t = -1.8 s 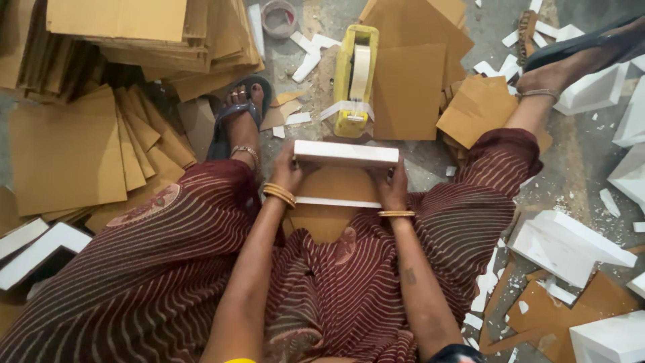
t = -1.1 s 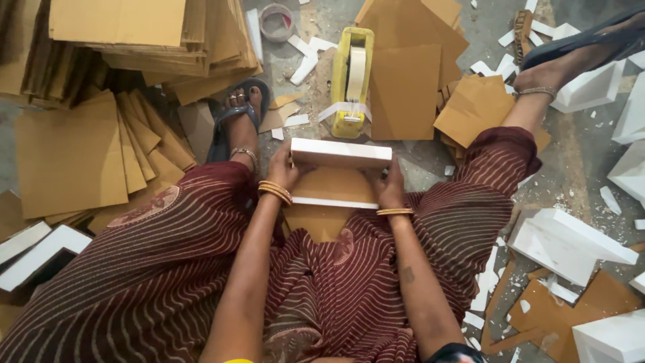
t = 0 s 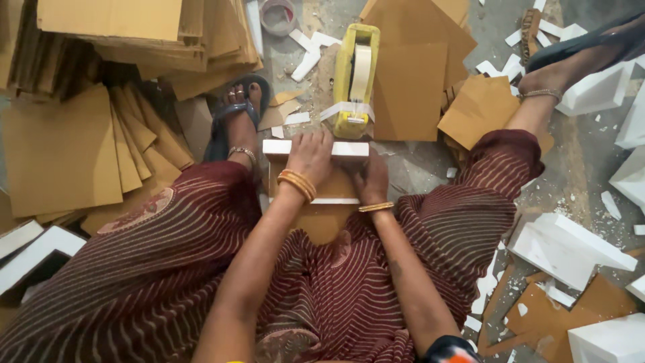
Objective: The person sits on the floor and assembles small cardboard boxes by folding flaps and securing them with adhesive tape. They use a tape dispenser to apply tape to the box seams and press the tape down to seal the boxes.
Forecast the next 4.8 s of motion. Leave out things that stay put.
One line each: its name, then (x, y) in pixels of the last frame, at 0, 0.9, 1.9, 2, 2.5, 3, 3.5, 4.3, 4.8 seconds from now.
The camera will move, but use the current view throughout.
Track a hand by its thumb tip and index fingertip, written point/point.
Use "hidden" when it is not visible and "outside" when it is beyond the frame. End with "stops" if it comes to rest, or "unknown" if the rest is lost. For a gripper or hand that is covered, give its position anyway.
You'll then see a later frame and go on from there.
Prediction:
L-shaped white foam and brown cardboard box piece: (319, 172) (322, 170) (325, 173) (325, 172) (329, 181) (333, 177) (348, 177) (361, 166) (363, 167)
left hand: (325, 154)/(326, 128) (331, 149)/(332, 137) (331, 157)/(334, 141) (330, 158)/(335, 143) (336, 168)/(347, 146) (337, 168)/(348, 147) (325, 161)/(337, 138) (328, 157)/(324, 134) (322, 153)/(329, 125)
right hand: (354, 168)/(366, 145) (365, 115)/(364, 119) (375, 162)/(378, 146) (378, 153)/(376, 140) (368, 151)/(368, 150) (381, 152)/(378, 148) (392, 174)/(392, 151) (381, 112)/(381, 111) (358, 114)/(357, 114)

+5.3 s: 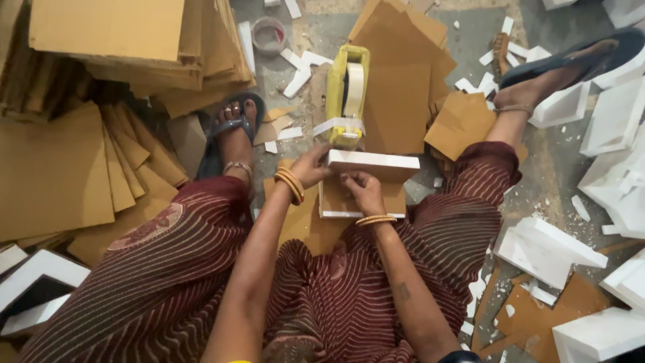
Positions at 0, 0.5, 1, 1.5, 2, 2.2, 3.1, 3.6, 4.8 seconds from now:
L-shaped white foam and brown cardboard box piece: (368, 183) (369, 182) (370, 186) (367, 191) (366, 191) (367, 191) stops
left hand: (331, 170)/(334, 144) (345, 169)/(335, 141) (336, 176)/(335, 151) (330, 179)/(328, 155) (330, 179)/(331, 158) (336, 180)/(331, 160) (337, 183)/(333, 163) stops
right hand: (344, 177)/(342, 176) (342, 183)/(340, 178) (356, 165)/(363, 153) (352, 166)/(354, 161) (341, 164)/(342, 159) (344, 156)/(344, 155) (342, 162)/(342, 154) (343, 157)/(344, 159) (344, 164)/(344, 164)

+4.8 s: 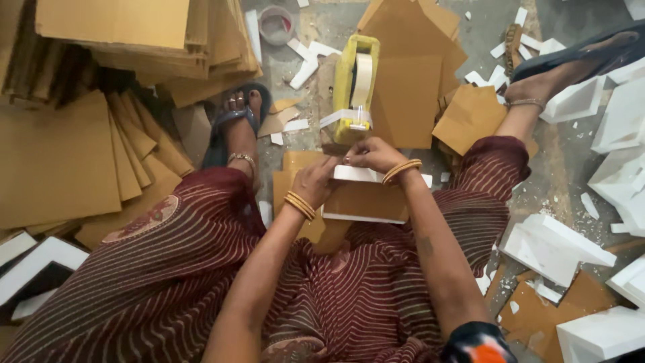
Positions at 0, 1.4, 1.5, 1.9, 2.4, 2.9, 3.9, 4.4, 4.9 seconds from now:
right hand: (350, 159)/(350, 160) (369, 185)/(365, 159) (370, 185)/(365, 161) (368, 184)/(364, 157) (372, 117)/(369, 118) (353, 182)/(350, 180) (369, 154)/(371, 151) (358, 160)/(358, 160) (372, 170)/(372, 167)

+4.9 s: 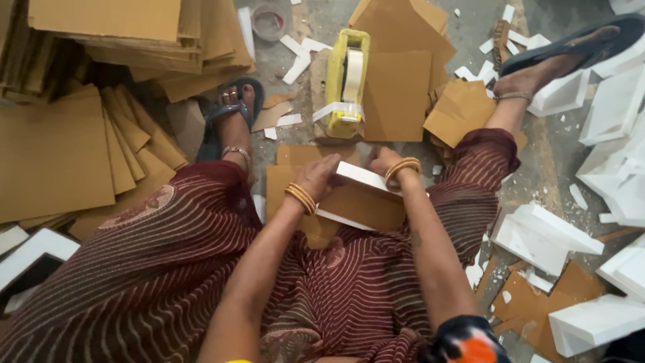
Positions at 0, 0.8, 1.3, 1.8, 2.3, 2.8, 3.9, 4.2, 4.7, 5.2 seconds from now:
L-shaped white foam and brown cardboard box piece: (368, 196) (415, 150) (312, 168) (317, 173) (317, 172) (318, 175) (313, 185) (318, 185) (324, 185) (326, 183)
left hand: (332, 182)/(338, 160) (377, 166)/(362, 127) (317, 163)/(320, 130) (319, 160)/(321, 139) (322, 167)/(323, 142) (323, 169)/(326, 146) (317, 180)/(325, 163) (322, 179)/(333, 154) (332, 178)/(341, 153) (331, 179)/(341, 151)
right hand: (366, 166)/(365, 164) (423, 171)/(433, 161) (377, 173)/(377, 164) (360, 133)/(359, 135) (351, 180)/(348, 174) (357, 175)/(362, 173) (347, 147)/(342, 151) (348, 149)/(347, 152) (351, 142)/(353, 146) (358, 144)/(359, 148)

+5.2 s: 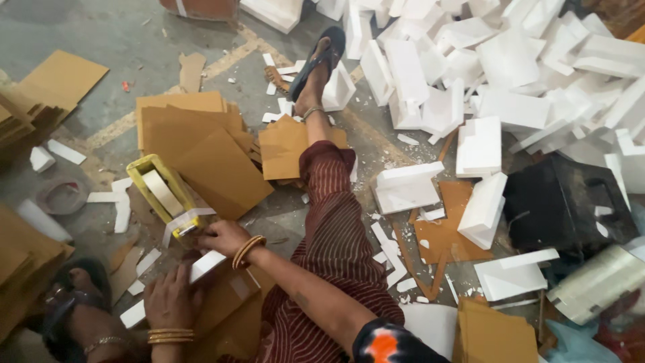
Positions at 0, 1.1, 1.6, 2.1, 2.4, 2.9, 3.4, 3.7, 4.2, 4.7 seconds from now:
L-shaped white foam and brown cardboard box piece: (198, 298) (197, 300) (213, 278) (217, 274) (221, 267) (232, 256) (227, 262) (222, 269) (223, 279) (226, 279)
left hand: (199, 291)/(187, 263) (200, 293)/(192, 268) (174, 293)/(163, 270) (181, 290)/(160, 273) (178, 287)/(162, 266) (193, 277)/(178, 257) (198, 272)/(174, 259) (197, 281)/(175, 259) (180, 291)/(172, 275) (181, 297)/(170, 279)
right hand: (198, 244)/(206, 243) (216, 254)/(216, 238) (239, 253)/(226, 238) (196, 218)/(194, 220) (184, 241)/(184, 245) (212, 272)/(211, 272) (208, 281)/(210, 272) (210, 263)/(202, 244) (213, 268)/(210, 253) (186, 260)/(187, 261)

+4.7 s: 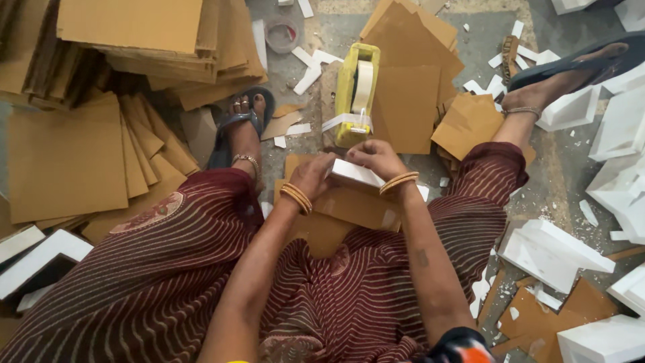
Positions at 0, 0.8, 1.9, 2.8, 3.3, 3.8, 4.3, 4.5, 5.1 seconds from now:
L-shaped white foam and brown cardboard box piece: (367, 194) (365, 194) (373, 198) (393, 200) (373, 201) (363, 190) (366, 187) (369, 186) (373, 183)
left hand: (329, 177)/(334, 158) (331, 185)/(333, 163) (353, 187)/(351, 152) (354, 179)/(360, 155) (338, 191)/(345, 155) (334, 177)/(336, 159) (337, 174)/(335, 157) (342, 172)/(339, 156) (347, 176)/(341, 158)
right hand: (353, 154)/(351, 155) (362, 174)/(366, 172) (373, 198)/(378, 177) (380, 223)/(382, 209) (375, 205)/(372, 178) (375, 122)/(369, 125) (360, 179)/(358, 180) (348, 185)/(346, 184) (345, 191)/(343, 186)

